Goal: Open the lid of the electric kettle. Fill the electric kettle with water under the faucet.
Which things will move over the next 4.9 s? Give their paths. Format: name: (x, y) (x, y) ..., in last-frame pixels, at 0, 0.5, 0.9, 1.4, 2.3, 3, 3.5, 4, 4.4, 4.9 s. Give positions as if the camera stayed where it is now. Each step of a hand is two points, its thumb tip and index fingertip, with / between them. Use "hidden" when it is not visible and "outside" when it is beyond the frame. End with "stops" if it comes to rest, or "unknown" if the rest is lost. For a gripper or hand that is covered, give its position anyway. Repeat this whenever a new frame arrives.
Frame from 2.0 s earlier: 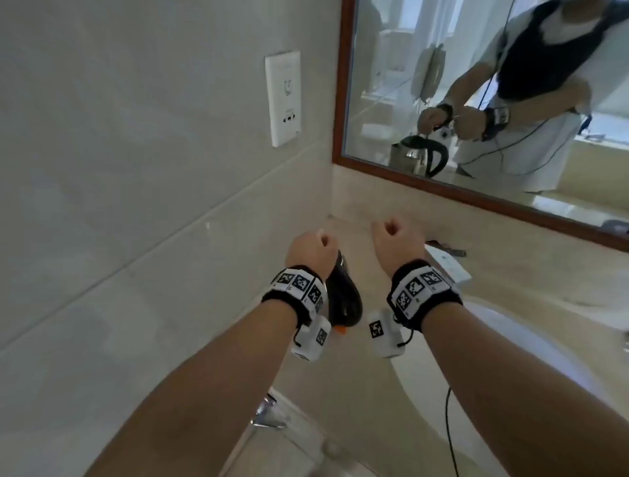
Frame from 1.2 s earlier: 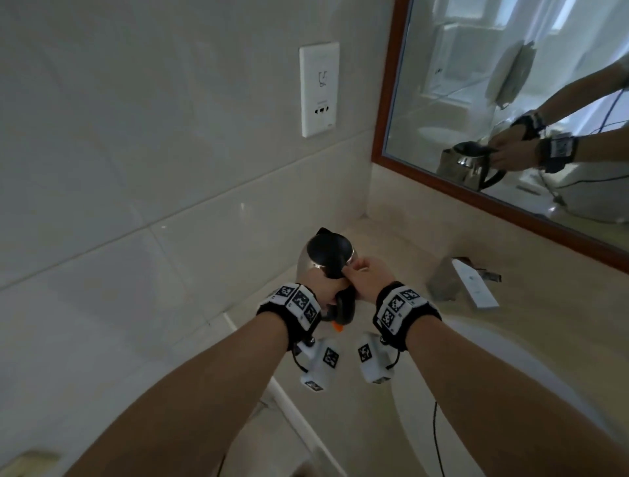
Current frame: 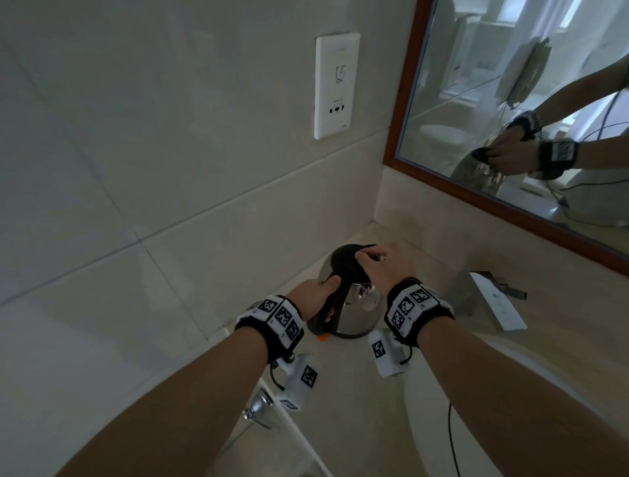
steel electric kettle with black lid and handle: (349, 293) (345, 292) (343, 294) (441, 366) (533, 416) (526, 374) (518, 374) (518, 372) (527, 367) (528, 368)
left hand: (337, 274)/(334, 307) (341, 272)/(335, 305) (338, 313)/(329, 314) (383, 364)/(386, 348) (466, 405)/(473, 385) (468, 369)/(463, 355) (471, 368)/(463, 354) (469, 372)/(461, 356) (500, 342)/(473, 362) (508, 335)/(481, 351)
right hand: (359, 250)/(358, 252) (351, 247)/(357, 247) (333, 270)/(337, 261) (544, 289)/(523, 261) (557, 295)/(537, 290) (521, 297)/(510, 295) (508, 272)/(511, 283) (505, 279)/(510, 293) (521, 278)/(507, 282) (531, 281)/(514, 278)

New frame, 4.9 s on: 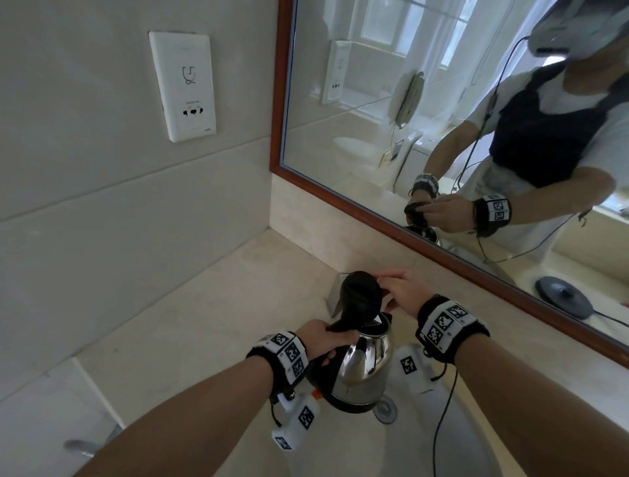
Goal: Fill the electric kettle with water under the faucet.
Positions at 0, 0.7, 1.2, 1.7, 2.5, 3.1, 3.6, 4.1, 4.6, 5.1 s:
left hand: (359, 332)/(338, 350) (343, 350)/(334, 349) (344, 349)/(334, 348) (342, 349)/(333, 348) (344, 356)/(340, 352) (336, 368)/(338, 361) (336, 373)/(339, 364) (339, 376)/(342, 368) (334, 373)/(341, 361) (335, 375)/(338, 364)
right hand: (378, 281)/(364, 279) (375, 291)/(377, 288) (383, 291)/(379, 297) (384, 288)/(386, 295) (363, 274)/(363, 288) (370, 278)/(370, 299) (358, 286)/(363, 300) (361, 286)/(360, 301) (384, 282)/(382, 296) (383, 289)/(381, 303)

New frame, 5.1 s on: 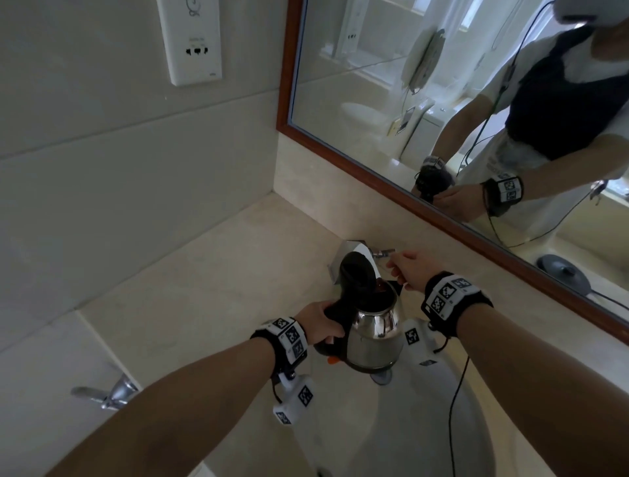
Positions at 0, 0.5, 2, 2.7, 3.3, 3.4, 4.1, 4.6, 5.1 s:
right hand: (391, 256)/(389, 269) (395, 257)/(393, 271) (401, 273)/(401, 282) (395, 267)/(393, 268) (398, 259)/(399, 251) (399, 259)/(400, 250) (398, 257)/(392, 252) (377, 253)/(368, 265) (380, 271)/(367, 286)

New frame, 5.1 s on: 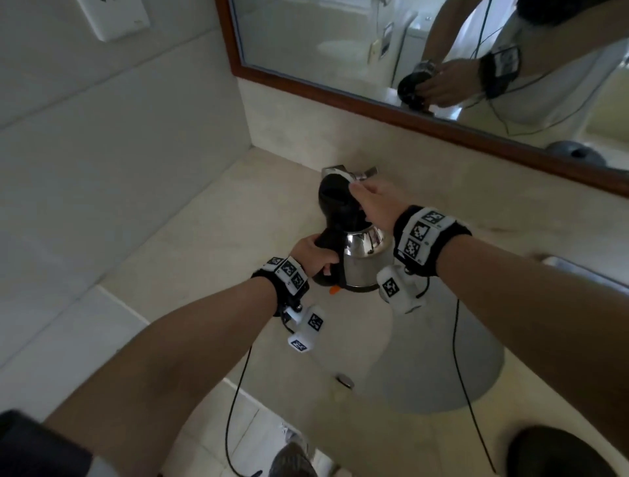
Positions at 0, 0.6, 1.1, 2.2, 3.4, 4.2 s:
left hand: (333, 260)/(336, 254) (343, 260)/(336, 259) (349, 264)/(345, 265) (346, 253)/(343, 253) (337, 258)/(332, 255) (334, 260)/(327, 258)
right hand: (349, 181)/(342, 201) (331, 200)/(344, 205) (329, 201)/(347, 205) (390, 142)/(363, 184) (392, 151)/(384, 181) (381, 150)/(375, 175)

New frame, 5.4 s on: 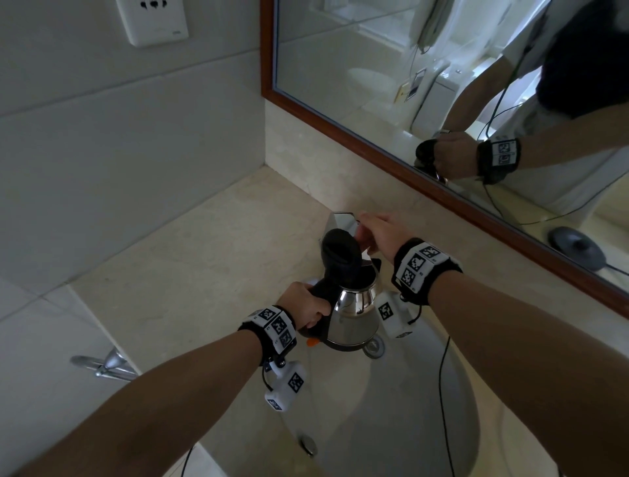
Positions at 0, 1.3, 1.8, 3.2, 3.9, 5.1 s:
right hand: (360, 214)/(358, 237) (402, 224)/(396, 226) (394, 228)/(392, 220) (354, 223)/(349, 237) (355, 228)/(350, 238) (384, 229)/(378, 218)

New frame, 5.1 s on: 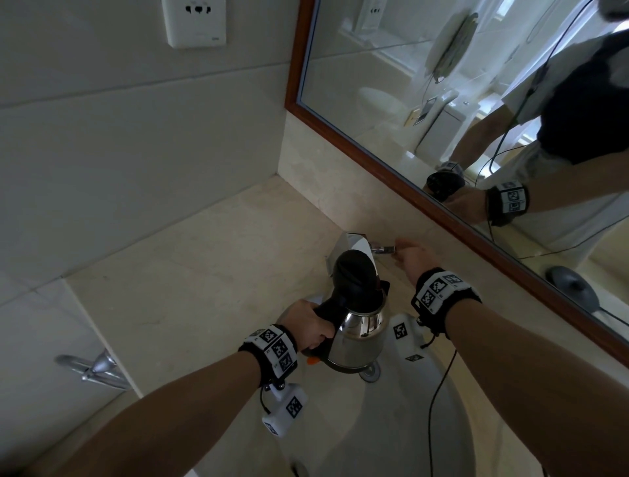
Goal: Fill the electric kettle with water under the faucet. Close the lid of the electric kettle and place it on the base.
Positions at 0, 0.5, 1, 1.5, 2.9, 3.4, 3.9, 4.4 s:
steel electric kettle with black lid and handle: (355, 325) (350, 324) (354, 331) (362, 352) outside outside outside outside
left hand: (332, 336)/(325, 336) (323, 336)/(318, 334) (331, 343)/(328, 340) (341, 365)/(334, 367) outside outside outside outside
right hand: (395, 254)/(389, 242) (378, 246)/(382, 247) (374, 262)/(375, 261) (378, 282)/(380, 277) outside outside outside outside

